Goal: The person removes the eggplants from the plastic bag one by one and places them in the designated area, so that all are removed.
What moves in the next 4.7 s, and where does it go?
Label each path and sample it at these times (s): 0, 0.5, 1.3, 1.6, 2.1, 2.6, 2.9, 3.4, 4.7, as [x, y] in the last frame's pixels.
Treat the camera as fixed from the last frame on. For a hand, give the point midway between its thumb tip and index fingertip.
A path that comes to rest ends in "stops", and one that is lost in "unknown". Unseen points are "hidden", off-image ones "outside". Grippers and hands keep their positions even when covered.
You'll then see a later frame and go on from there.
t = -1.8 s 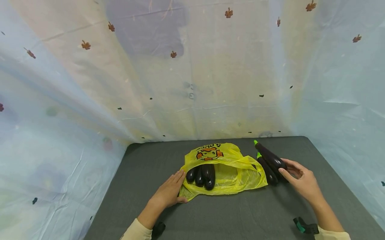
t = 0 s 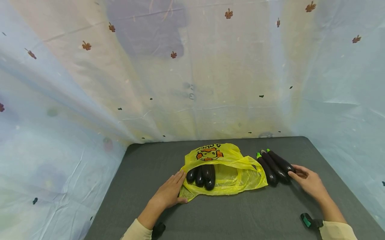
right hand: [289, 170] [289, 171] [292, 170] [292, 169] [284, 166] [270, 167] [262, 169] [252, 171] [218, 178]

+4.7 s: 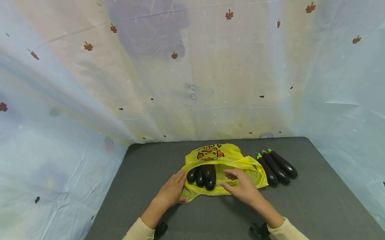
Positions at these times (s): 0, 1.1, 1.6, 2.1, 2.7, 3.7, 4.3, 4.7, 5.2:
dark purple eggplant with grayish stem: [208, 171] [208, 171] [207, 171] [208, 171] [211, 171] [219, 173] [223, 175] [228, 177] [233, 177]
right hand: [219, 178] [206, 175] [205, 176] [205, 176] [209, 174] [221, 178] [228, 180] [235, 181] [244, 182]

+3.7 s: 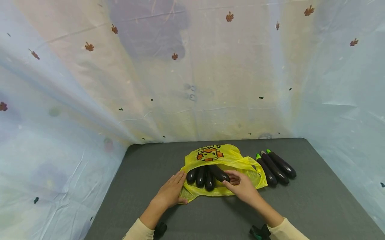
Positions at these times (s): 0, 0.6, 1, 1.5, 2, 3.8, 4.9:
dark purple eggplant with grayish stem: [218, 173] [223, 176] [227, 177] [233, 177] [238, 178] [287, 154] [293, 159]
right hand: [221, 178] [228, 180] [234, 181] [244, 182] [251, 182] [295, 162] [301, 166]

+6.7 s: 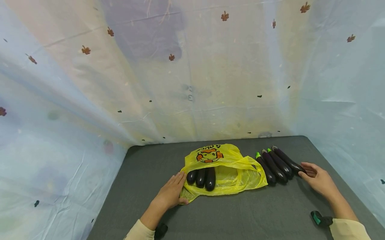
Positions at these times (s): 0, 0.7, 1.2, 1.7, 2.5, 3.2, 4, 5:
right hand: [299, 169] [289, 163] [276, 164] [260, 168] [231, 179] [217, 185] [210, 184] [208, 184]

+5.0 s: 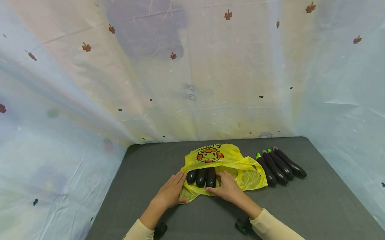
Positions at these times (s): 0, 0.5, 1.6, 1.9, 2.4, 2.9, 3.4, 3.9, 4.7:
dark purple eggplant with green stem: [211, 178] [213, 177] [225, 174] [228, 174] [233, 176] [241, 173] [253, 166] [265, 159] [283, 153]
right hand: [208, 184] [211, 183] [226, 179] [232, 179] [241, 180] [251, 178] [262, 173] [275, 167] [292, 162]

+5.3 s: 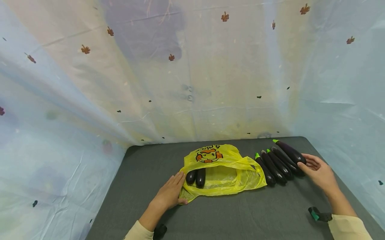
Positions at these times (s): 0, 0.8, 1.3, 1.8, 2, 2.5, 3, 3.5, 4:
right hand: [298, 160] [302, 161] [301, 161] [301, 163] [302, 162] [304, 163] [303, 161] [292, 159] [277, 161]

